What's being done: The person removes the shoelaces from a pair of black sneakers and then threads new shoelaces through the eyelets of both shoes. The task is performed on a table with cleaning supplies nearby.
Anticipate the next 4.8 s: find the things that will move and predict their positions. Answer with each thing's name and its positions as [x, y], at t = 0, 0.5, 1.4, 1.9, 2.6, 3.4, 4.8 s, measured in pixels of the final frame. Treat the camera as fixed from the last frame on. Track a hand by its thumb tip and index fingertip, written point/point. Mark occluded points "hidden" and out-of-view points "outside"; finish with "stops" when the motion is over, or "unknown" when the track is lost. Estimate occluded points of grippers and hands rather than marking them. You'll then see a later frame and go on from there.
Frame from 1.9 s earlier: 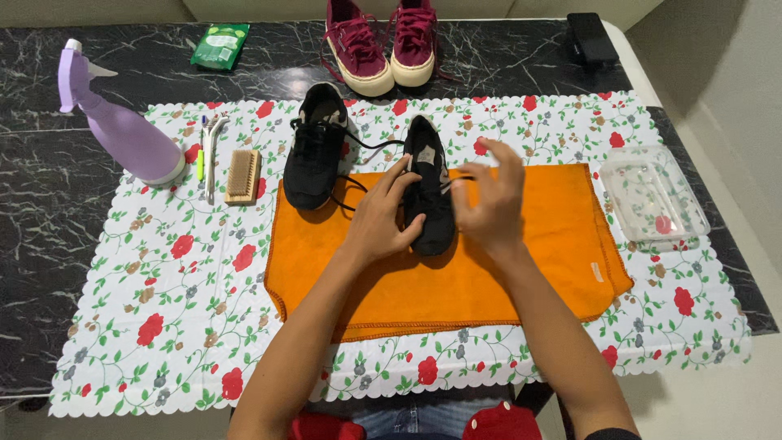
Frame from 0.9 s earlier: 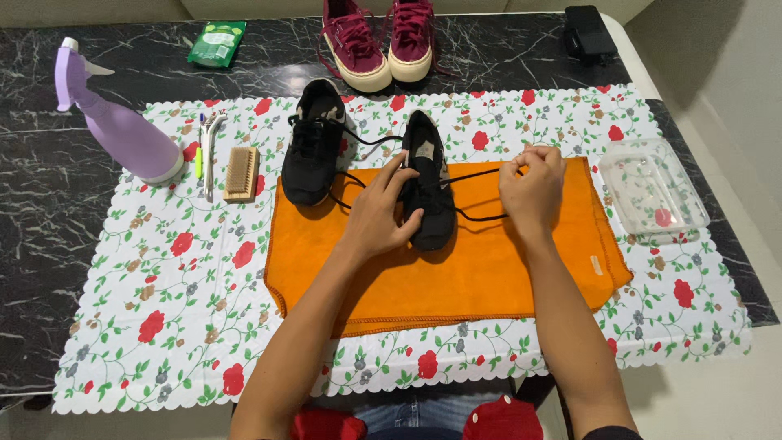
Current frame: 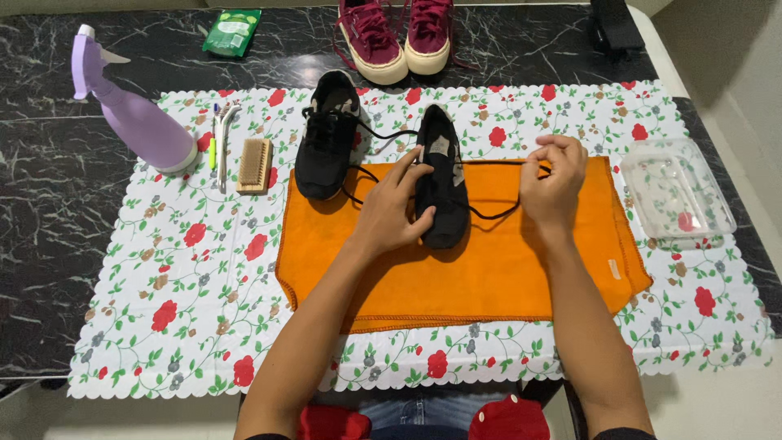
black shoelace: [495, 183] [474, 205] [414, 179] [407, 190] [414, 187] [411, 186] [420, 192]
left hand: [432, 208]/[432, 170] [433, 205]/[427, 166] [422, 192]/[418, 181] [419, 178]/[406, 168] [416, 185]/[410, 192] [396, 174]/[407, 180] [415, 180]/[418, 182]
right hand: [534, 163]/[533, 173] [447, 203]/[444, 180] [435, 207]/[447, 194] [434, 207]/[446, 193] [492, 175]/[490, 168] [423, 213]/[450, 165] [503, 190]/[451, 159]

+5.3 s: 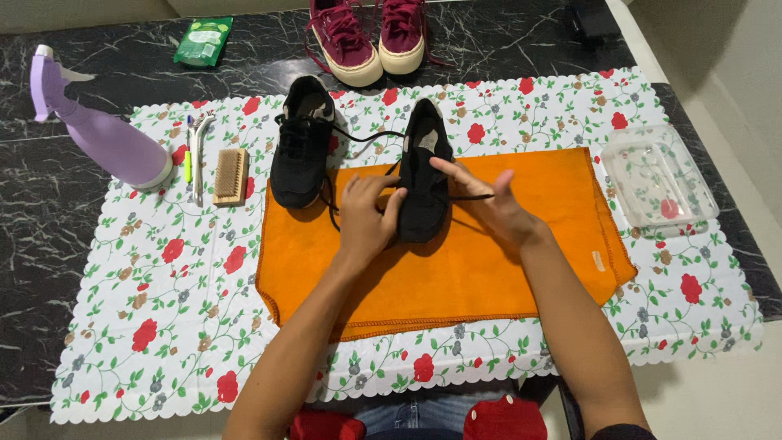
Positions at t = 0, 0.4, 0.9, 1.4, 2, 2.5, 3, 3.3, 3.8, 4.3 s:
black sneaker: [424, 171] [424, 172] [424, 172] [421, 170] [422, 171] [423, 172] [424, 165] [438, 166] [452, 172] [449, 164]
black shoelace: [409, 196] [390, 202] [388, 212] [387, 210] [388, 217] [383, 223] [354, 206] [385, 233] stops
left hand: [403, 190]/[401, 179] [380, 180]/[387, 186] [381, 180]/[391, 187] [393, 183]/[395, 185] [396, 186]/[395, 178] [371, 194]/[367, 200] [392, 208]/[405, 171] [403, 204]/[418, 167] [409, 188]/[384, 153] [396, 171]/[379, 153]
right hand: [511, 187]/[427, 161] [541, 162]/[436, 165] [477, 186]/[434, 160] [443, 198]/[435, 156] [433, 200]/[436, 150] [433, 195]/[433, 152] [405, 223]/[440, 177] [472, 208]/[473, 135] [499, 197]/[503, 146] [506, 161]/[514, 142]

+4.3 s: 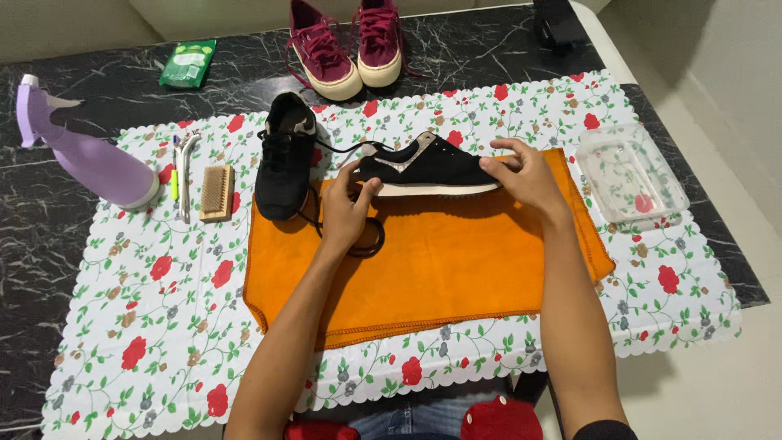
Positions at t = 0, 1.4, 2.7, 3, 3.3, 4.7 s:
black sneaker: [428, 167] [457, 162] stops
black shoelace: [369, 238] [369, 222] [398, 230] [407, 236] [403, 233] [384, 259]
left hand: [377, 177]/[361, 160] [358, 222]/[360, 225] [340, 188]/[349, 192] [381, 205]/[361, 201] [360, 194]/[354, 192] [276, 250]/[255, 230]
right hand: [483, 162]/[490, 144] [379, 251]/[390, 243] [437, 219]/[434, 203] [429, 257]/[430, 246] [441, 253]/[442, 253] [475, 272]/[464, 229]

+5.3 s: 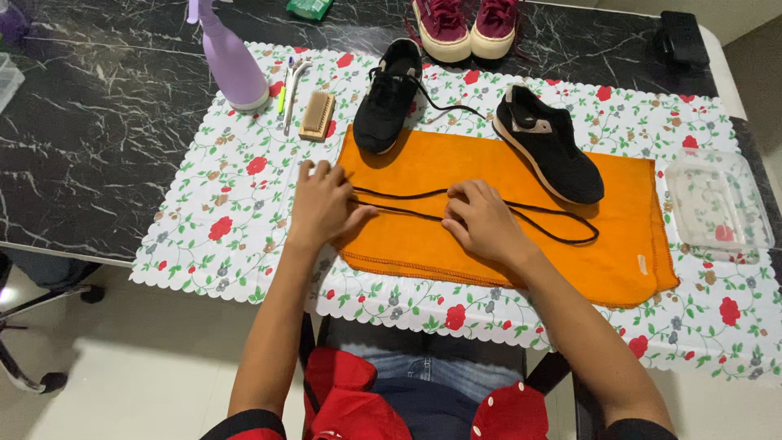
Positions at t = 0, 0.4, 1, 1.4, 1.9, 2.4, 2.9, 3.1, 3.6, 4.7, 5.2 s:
black shoelace: [440, 205] [438, 202] [448, 203] [454, 201] [465, 201] [468, 202] [423, 200] [399, 192] [402, 191] [399, 198] [379, 200]
left hand: [380, 211]/[350, 198] [336, 201]/[358, 165] [360, 175]/[358, 174] [352, 188]/[354, 180] [351, 176]/[351, 177] [386, 186]/[386, 166] [395, 164]/[397, 148] [365, 164]/[367, 156] [370, 187]/[368, 159] [352, 184]/[348, 182] [334, 182]/[327, 186]
right hand: [444, 223]/[455, 220] [447, 213]/[452, 200] [461, 210]/[472, 212] [490, 222]/[493, 200] [581, 233]/[586, 228] [567, 201]/[569, 182] [416, 159]/[406, 144] [394, 210]/[415, 157] [427, 253]/[433, 158] [433, 216]/[441, 205] [436, 220]/[435, 213]

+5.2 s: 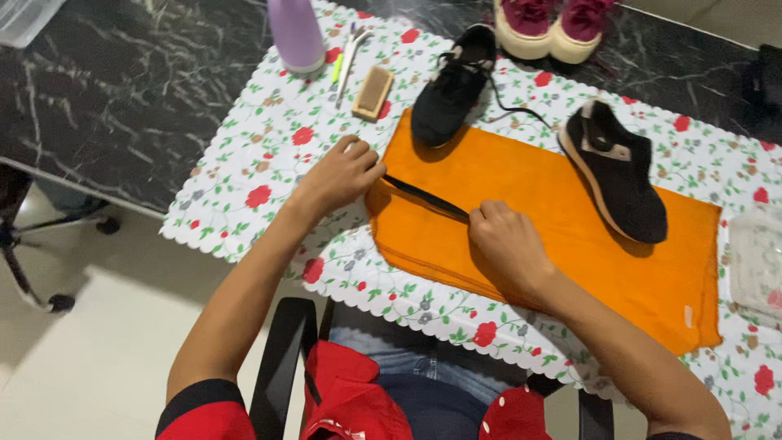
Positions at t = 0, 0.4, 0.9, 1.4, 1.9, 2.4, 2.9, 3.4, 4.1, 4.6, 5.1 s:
black sneaker: [453, 86] [453, 86] [453, 86] [467, 88] [521, 166] [515, 167] [517, 169] stops
black shoelace: [424, 197] [320, 148] [307, 148] stops
black shoelace: [464, 70] [464, 70] [464, 70] [464, 70] [526, 159] [519, 154] [517, 152] [521, 151] [527, 151] [557, 153] [555, 155]
left hand: [381, 169]/[373, 172] [272, 123]/[267, 130] [379, 140]/[392, 119] [458, 139]/[437, 91] [523, 234]/[501, 167] [489, 146]/[512, 137] [501, 147]/[520, 133] [507, 143]/[522, 133] [504, 147]/[527, 131] [505, 149]/[526, 131] [526, 146]/[526, 140]
right hand: [480, 229]/[480, 222] [376, 163]/[377, 161] [407, 177]/[411, 152] [459, 121]/[472, 116] [516, 209]/[529, 191] [546, 167]/[540, 145] [526, 144]/[522, 147] [526, 144]/[536, 137] [541, 141]/[553, 133] [611, 147]/[611, 150] [592, 149]/[591, 120]

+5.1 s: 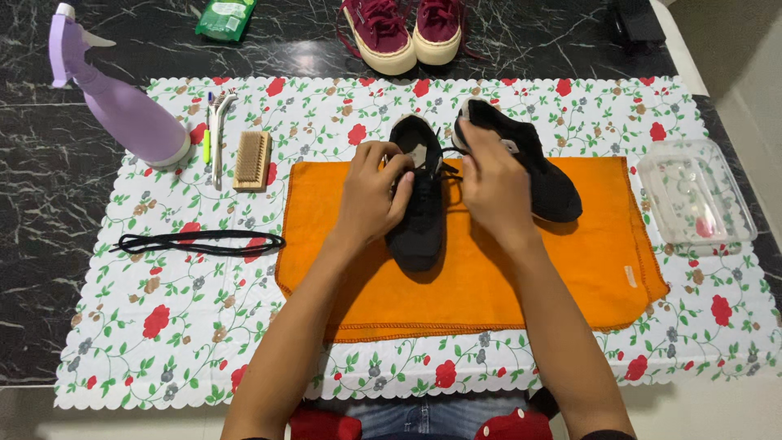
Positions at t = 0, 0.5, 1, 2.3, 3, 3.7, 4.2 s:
black shoelace: [446, 169] [450, 190] [410, 170] [379, 182] [409, 182] stops
left hand: [412, 172]/[412, 164] [415, 171]/[416, 171] [394, 169]/[388, 171] [324, 155]/[299, 129] [404, 190]/[395, 165] [389, 174]/[403, 156] [408, 179]/[409, 163]
right hand: [476, 153]/[463, 126] [478, 188]/[483, 180] [410, 190]/[422, 158] [413, 189]/[427, 150] [427, 189]/[434, 173] [413, 185]/[419, 181] [427, 172]/[424, 177]

